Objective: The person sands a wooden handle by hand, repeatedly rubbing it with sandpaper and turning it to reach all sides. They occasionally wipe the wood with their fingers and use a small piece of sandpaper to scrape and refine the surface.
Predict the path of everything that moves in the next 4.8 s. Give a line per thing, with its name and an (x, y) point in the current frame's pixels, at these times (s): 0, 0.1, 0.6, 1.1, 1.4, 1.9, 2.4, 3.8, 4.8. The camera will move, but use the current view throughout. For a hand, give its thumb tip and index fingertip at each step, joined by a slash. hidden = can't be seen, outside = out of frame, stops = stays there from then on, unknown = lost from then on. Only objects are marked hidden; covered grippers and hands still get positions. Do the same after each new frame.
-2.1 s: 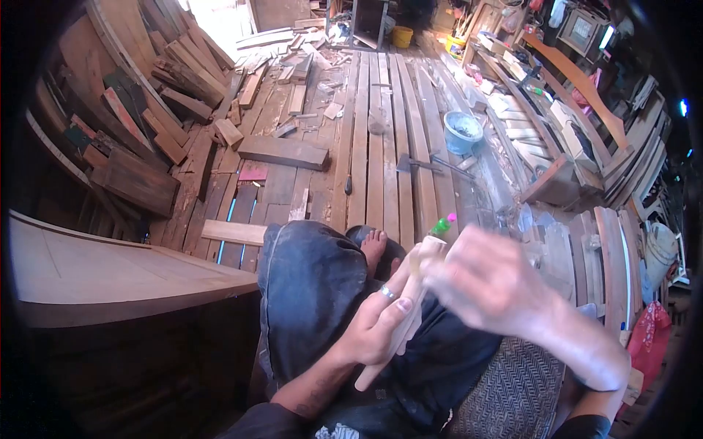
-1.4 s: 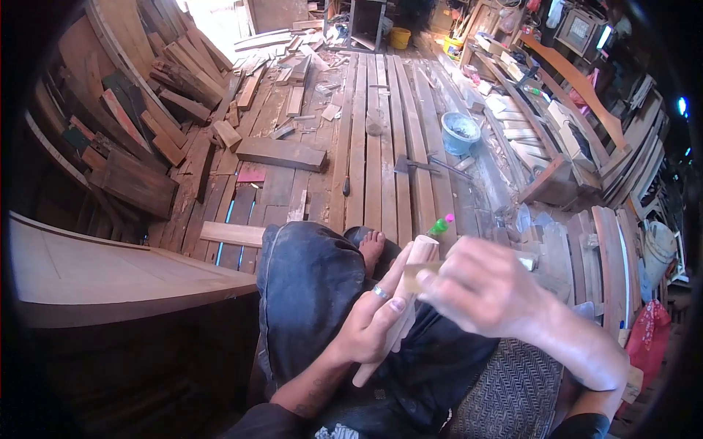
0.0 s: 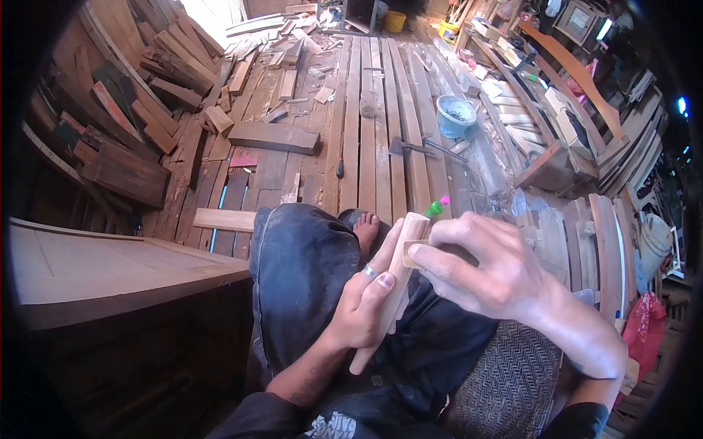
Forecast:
small piece of sandpaper: (413, 254) (417, 241) (419, 241) (416, 240) (404, 261) (406, 258) (406, 257) (405, 257) (413, 240)
right hand: (436, 270)/(424, 246) (436, 263)/(423, 236) (433, 262)/(425, 241) (427, 259)/(425, 242) (428, 266)/(422, 253) (424, 268)/(420, 253) (422, 266)/(413, 254) (422, 269)/(415, 256) (425, 256)/(422, 241)

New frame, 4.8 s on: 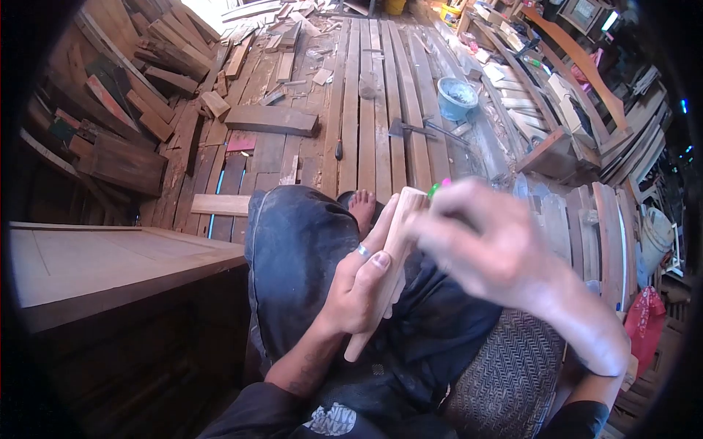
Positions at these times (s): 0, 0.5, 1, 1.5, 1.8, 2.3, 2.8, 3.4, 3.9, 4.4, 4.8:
light wooden handle: (389, 274) (390, 275) (390, 274) (384, 270) (382, 274) (386, 275) (380, 267) (381, 268) (378, 267) (365, 271) (363, 276)
small piece of sandpaper: (415, 223) (416, 222) (418, 211) (418, 214) (421, 203) (422, 207) (486, 161) (422, 211) (474, 168) (385, 284) (389, 306)
left hand: (385, 255)/(387, 205) (387, 254)/(391, 202) (381, 249)/(393, 208) (354, 253)/(381, 203) (350, 248)/(390, 205) (354, 244)/(392, 203) (370, 226)/(384, 198) (343, 224)/(402, 218) (367, 226)/(384, 201) (347, 223)/(352, 186) (336, 227)/(342, 186)
right hand: (428, 240)/(424, 225) (438, 240)/(423, 220) (434, 226)/(431, 211) (434, 239)/(424, 222) (437, 233)/(427, 210) (434, 230)/(428, 211) (485, 189)/(478, 147) (446, 239)/(394, 200) (472, 186)/(465, 149) (406, 294)/(389, 277) (392, 312)/(379, 304)

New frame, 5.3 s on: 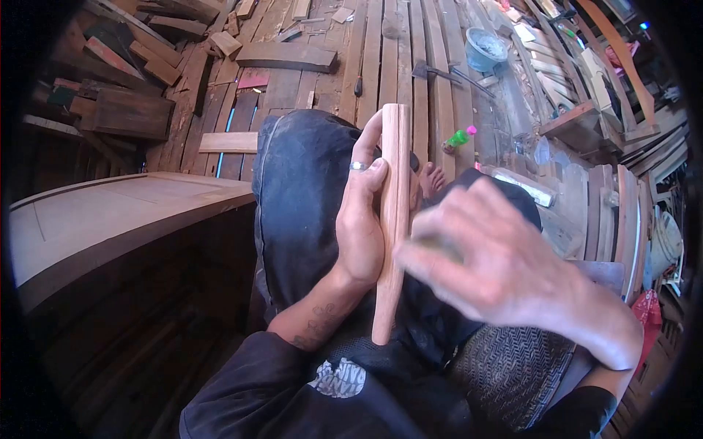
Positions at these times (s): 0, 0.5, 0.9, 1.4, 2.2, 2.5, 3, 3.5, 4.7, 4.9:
light wooden handle: (394, 223) (400, 224) (406, 229) (403, 226) (406, 235) (407, 239) (411, 246) stops
small piece of sandpaper: (431, 246) (441, 242) (458, 203) (452, 213) (457, 180) (450, 198) (454, 188) (451, 180) (470, 171) (474, 160)
left hand: (373, 155)/(383, 113) (392, 162)/(397, 114) (404, 170)/(414, 121) (399, 167)/(405, 121) (413, 175)/(433, 130) (420, 180)/(443, 136) (430, 191)/(457, 150) (430, 185)/(454, 146) (423, 181)/(450, 142) (428, 192)/(456, 151)
right hand: (423, 273)/(408, 260) (431, 259)/(415, 244) (439, 244)/(420, 227) (440, 256)/(422, 235) (444, 265)/(429, 254) (433, 277)/(426, 268) (449, 260)/(430, 247) (448, 250)/(438, 239) (455, 255)/(442, 243) (464, 229)/(456, 217)

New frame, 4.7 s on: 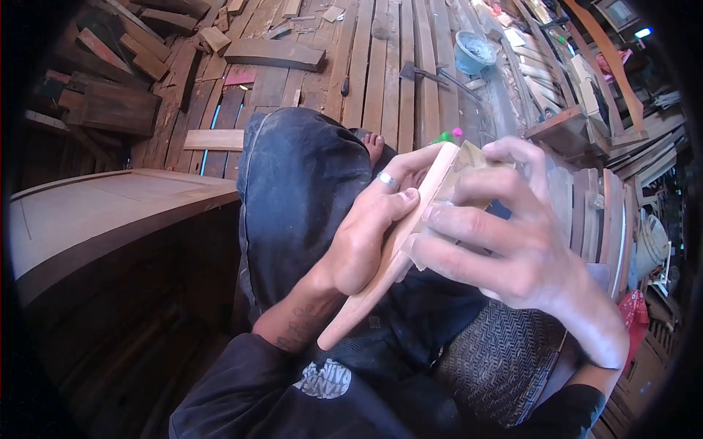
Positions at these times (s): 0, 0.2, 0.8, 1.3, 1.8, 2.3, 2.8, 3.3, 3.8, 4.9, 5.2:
light wooden handle: (398, 246) (400, 249) (404, 243) (402, 248) (406, 250) (410, 249) (405, 234) (405, 227) (397, 215) (333, 184) (337, 187)
small piece of sandpaper: (459, 173) (464, 163) (456, 169) (455, 164) (478, 142) (492, 144) (464, 165) (435, 193) (489, 111) (345, 204) (352, 208)
left hand: (412, 183)/(439, 144) (417, 193)/(445, 153) (418, 192)/(442, 148) (416, 194)/(440, 153) (421, 201)/(449, 164) (420, 199)/(442, 160) (405, 184)/(421, 139) (394, 176)/(407, 127) (385, 161)/(399, 125) (282, 130)/(320, 110) (290, 139)/(331, 122)
right hand: (443, 256)/(430, 245) (452, 230)/(444, 219) (457, 232)/(436, 232) (454, 235)/(443, 220) (481, 209)/(464, 186) (489, 206)/(471, 183) (476, 183)/(477, 175) (440, 222)/(447, 198) (497, 115)/(497, 83) (349, 218)/(345, 194) (355, 231)/(353, 207)

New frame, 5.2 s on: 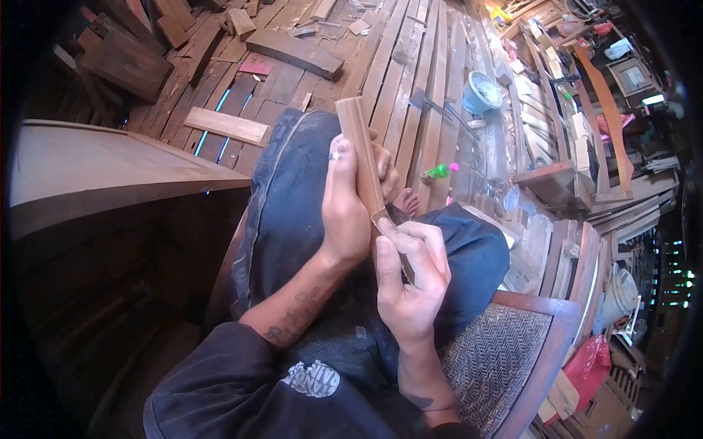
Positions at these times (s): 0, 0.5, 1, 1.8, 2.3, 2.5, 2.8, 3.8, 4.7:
light wooden handle: (371, 198) (377, 204) (386, 202) (367, 196) (382, 199) (391, 200) (399, 200) (412, 229) (412, 242)
small piece of sandpaper: (382, 219) (390, 225) (390, 201) (377, 222) (387, 215) (394, 216) (403, 212) (429, 212) (446, 200)
left hand: (341, 143)/(377, 137) (340, 143)/(382, 139) (356, 149)/(399, 155) (329, 134)/(373, 139) (348, 143)/(391, 149) (360, 149)/(402, 157) (371, 157)/(412, 170) (406, 174)/(435, 182) (434, 191)/(449, 180)
right hand: (379, 241)/(385, 219) (384, 244)/(391, 224) (385, 223)/(394, 202) (377, 242)/(379, 228) (381, 239)/(389, 219) (386, 236)/(395, 217) (402, 237)/(406, 219) (418, 239)/(427, 219) (446, 225)/(450, 200)

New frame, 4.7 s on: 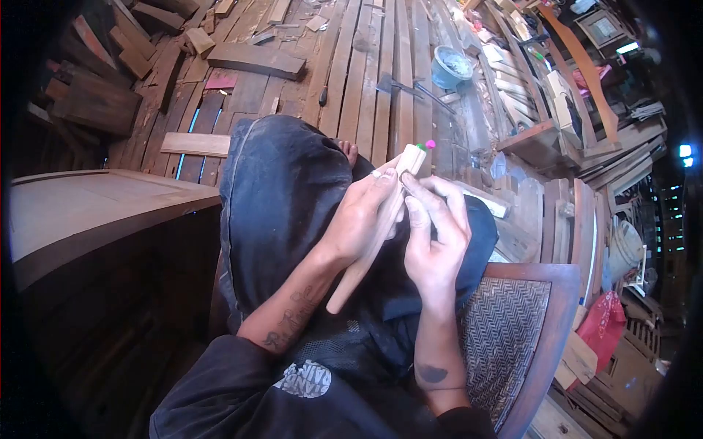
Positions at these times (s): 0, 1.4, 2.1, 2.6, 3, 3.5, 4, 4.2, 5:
light wooden handle: (379, 228) (364, 221) (359, 206) (362, 210) (364, 198) (361, 208) (358, 208) (361, 211) (376, 226)
small piece of sandpaper: (404, 179) (378, 200) (366, 236) (384, 211) (371, 217) (373, 210) (374, 212) (374, 211) (385, 185)
left hand: (390, 172)/(410, 157) (372, 162)/(388, 145) (349, 159)/(374, 146) (342, 164)/(368, 152) (345, 166)/(365, 154) (336, 165)/(358, 156) (333, 168)/(358, 158) (337, 167)/(357, 162) (358, 172)/(385, 161)
right hand: (411, 205)/(408, 178) (385, 212)/(383, 195) (371, 217)/(375, 218) (382, 208)/(390, 202) (369, 213)/(380, 204) (371, 231)/(380, 214) (379, 221)/(381, 210) (376, 219)/(380, 213) (391, 192)/(393, 186)

